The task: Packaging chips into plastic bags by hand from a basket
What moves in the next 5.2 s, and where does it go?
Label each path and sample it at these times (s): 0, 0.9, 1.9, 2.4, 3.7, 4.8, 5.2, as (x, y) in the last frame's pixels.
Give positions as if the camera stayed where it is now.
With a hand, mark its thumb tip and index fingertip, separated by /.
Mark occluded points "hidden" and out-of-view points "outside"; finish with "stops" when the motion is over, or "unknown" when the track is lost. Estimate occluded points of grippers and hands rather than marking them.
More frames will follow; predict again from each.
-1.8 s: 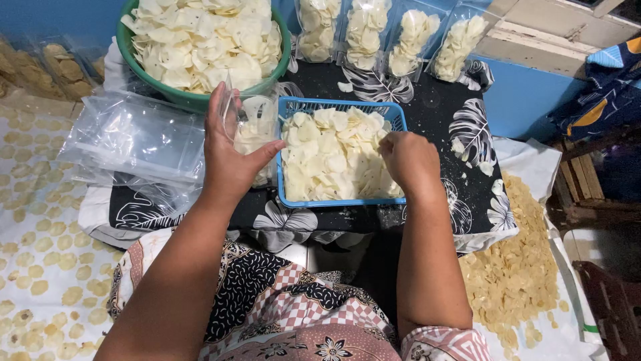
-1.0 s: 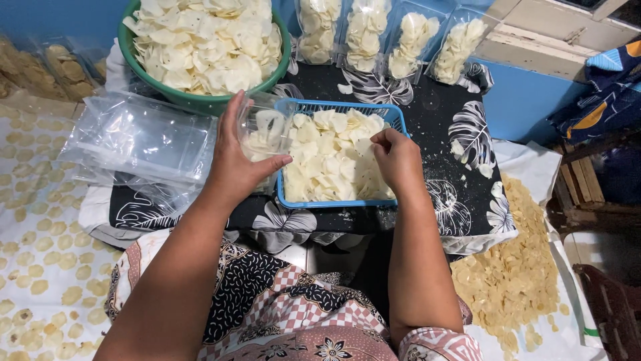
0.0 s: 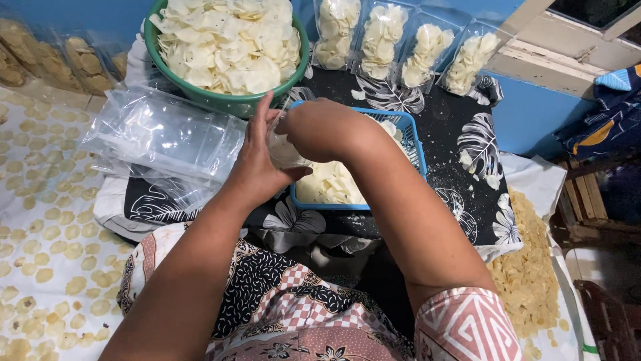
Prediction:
clear plastic bag partly filled with chips: (284, 146) (286, 136) (288, 142) (283, 130) (283, 143) stops
right hand: (295, 141)/(296, 142) (370, 162)/(363, 138) (293, 109)/(286, 111) (287, 166)/(298, 169) (297, 169)/(296, 152) (362, 160)/(360, 157) (352, 111)/(351, 103)

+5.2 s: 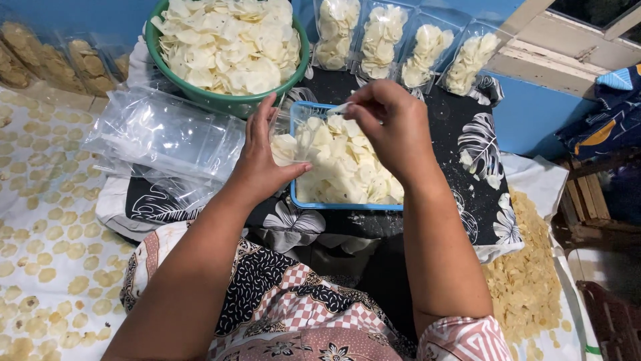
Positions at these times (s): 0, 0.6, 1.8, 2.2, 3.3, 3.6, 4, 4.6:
right hand: (351, 113)/(350, 105) (314, 150)/(305, 153) (379, 169)/(376, 165) (367, 110)/(370, 97) (301, 151)/(300, 156) (303, 159)/(300, 168) (392, 118)/(378, 113) (401, 166)/(396, 157)

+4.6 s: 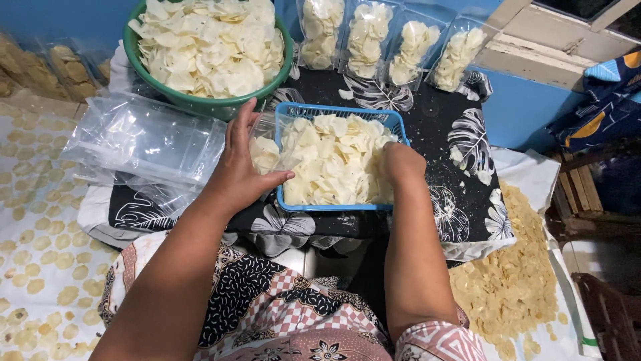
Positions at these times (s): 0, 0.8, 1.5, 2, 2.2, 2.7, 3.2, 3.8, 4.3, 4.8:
clear plastic bag partly filled with chips: (268, 147) (271, 150) (268, 155) (267, 157) (269, 154) (270, 149) (269, 150) (271, 151) (273, 158) (274, 160)
right hand: (390, 162)/(385, 153) (345, 129)/(341, 124) (281, 131)/(281, 140) (287, 156)/(281, 157) (288, 145)/(277, 148) (350, 142)/(343, 131) (349, 149)/(338, 142) (336, 118)/(335, 100) (284, 142)/(272, 145) (285, 152)/(275, 160)

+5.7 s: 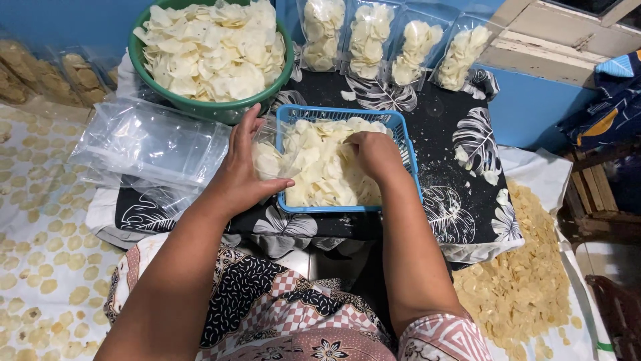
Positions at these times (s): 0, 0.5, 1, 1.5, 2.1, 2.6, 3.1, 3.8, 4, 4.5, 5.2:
pale round chip: hidden (289, 141) (271, 164) hidden hidden hidden hidden hidden hidden hidden hidden
right hand: (358, 148)/(350, 146) (301, 137)/(298, 135) (276, 168)/(277, 158) (283, 169)/(280, 145) (397, 193)/(393, 175) (377, 156)/(378, 157) (376, 147)/(373, 144) (292, 133)/(292, 139) (291, 131)/(293, 140) (284, 153)/(272, 152) (347, 174)/(348, 175)

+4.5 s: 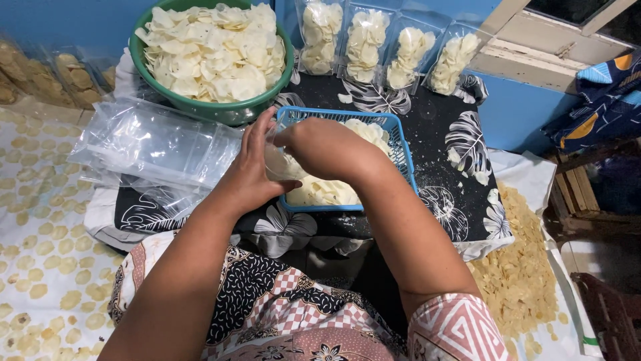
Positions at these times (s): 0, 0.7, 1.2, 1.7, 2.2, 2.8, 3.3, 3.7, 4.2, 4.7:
pale round chip: hidden hidden hidden hidden hidden hidden hidden hidden (361, 160) (349, 132)
right hand: (291, 152)/(278, 151) (347, 173)/(348, 174) (315, 132)/(315, 128) (297, 138)/(299, 144) (286, 160)/(287, 158) (287, 160)/(289, 159) (354, 140)/(355, 138) (370, 181)/(371, 169) (373, 166)/(377, 164) (361, 138)/(361, 134)

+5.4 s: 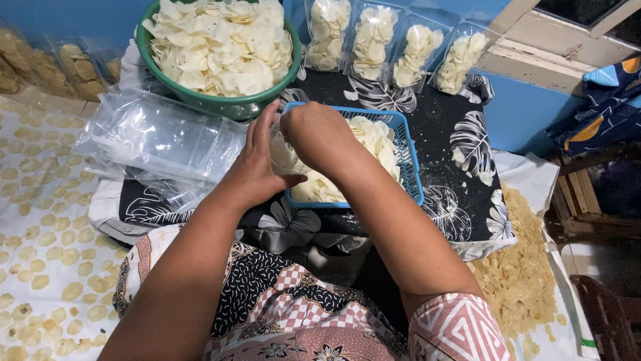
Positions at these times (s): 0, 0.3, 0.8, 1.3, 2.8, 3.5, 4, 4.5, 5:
right hand: (292, 135)/(294, 136) (293, 154)/(294, 158) (308, 130)/(292, 128) (350, 177)/(344, 157) (287, 159)/(284, 164) (366, 163)/(376, 156) (384, 158)/(380, 156) (336, 112)/(329, 112) (296, 135)/(301, 142)

